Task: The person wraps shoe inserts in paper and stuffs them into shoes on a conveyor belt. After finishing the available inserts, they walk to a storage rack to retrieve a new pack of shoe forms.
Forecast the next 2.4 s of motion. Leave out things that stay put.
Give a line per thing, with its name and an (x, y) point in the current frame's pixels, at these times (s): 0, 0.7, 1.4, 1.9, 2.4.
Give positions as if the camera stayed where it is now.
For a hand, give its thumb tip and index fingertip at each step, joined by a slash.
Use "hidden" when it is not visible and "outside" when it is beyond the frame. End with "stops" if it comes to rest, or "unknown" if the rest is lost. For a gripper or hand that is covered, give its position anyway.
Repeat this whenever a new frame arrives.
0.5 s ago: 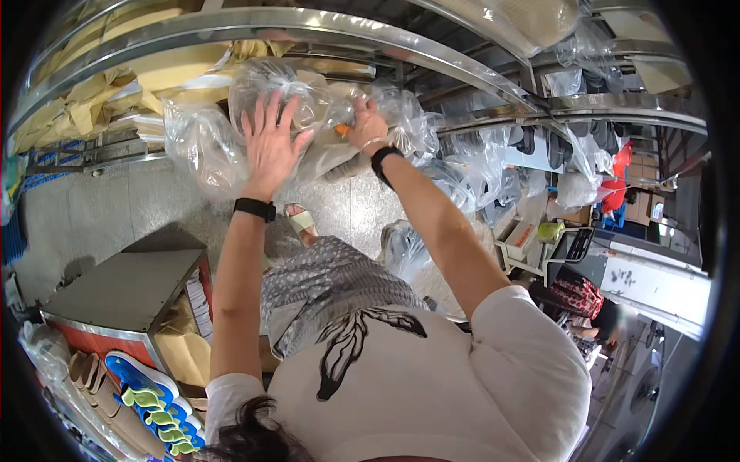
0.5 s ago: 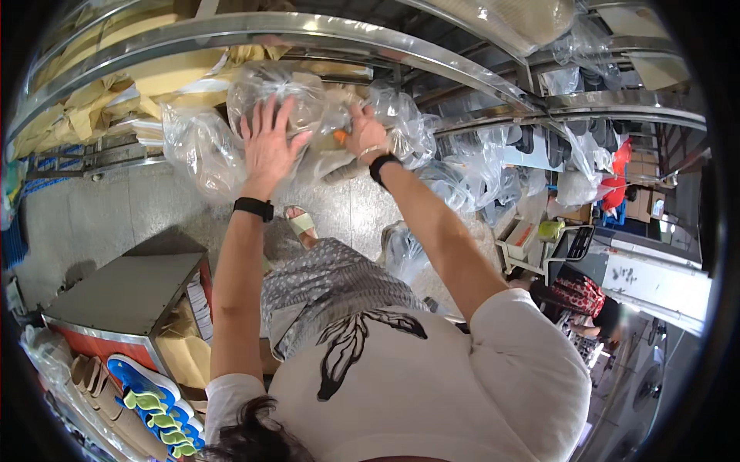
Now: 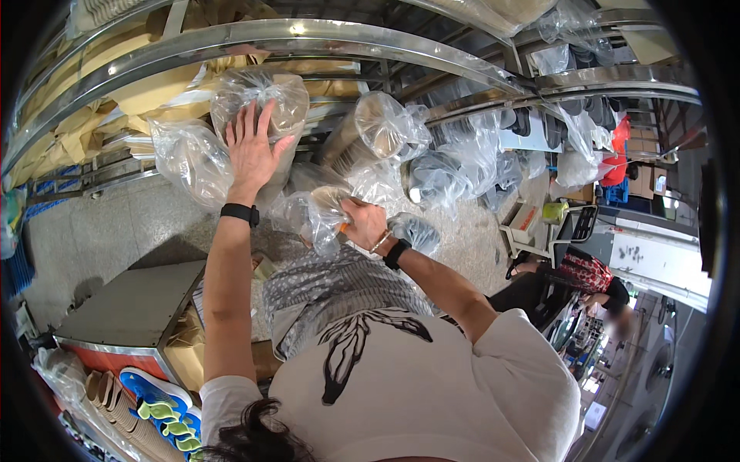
long clear plastic bag of stacked brown shoe forms: (314, 208) (373, 218) (485, 293) (454, 279) (444, 243)
left hand: (290, 137)/(271, 101) (267, 210)/(261, 204) (290, 183)/(315, 175) (331, 189)/(322, 174) (337, 152)/(319, 147)
right hand: (343, 225)/(348, 210) (459, 221)/(467, 214) unknown

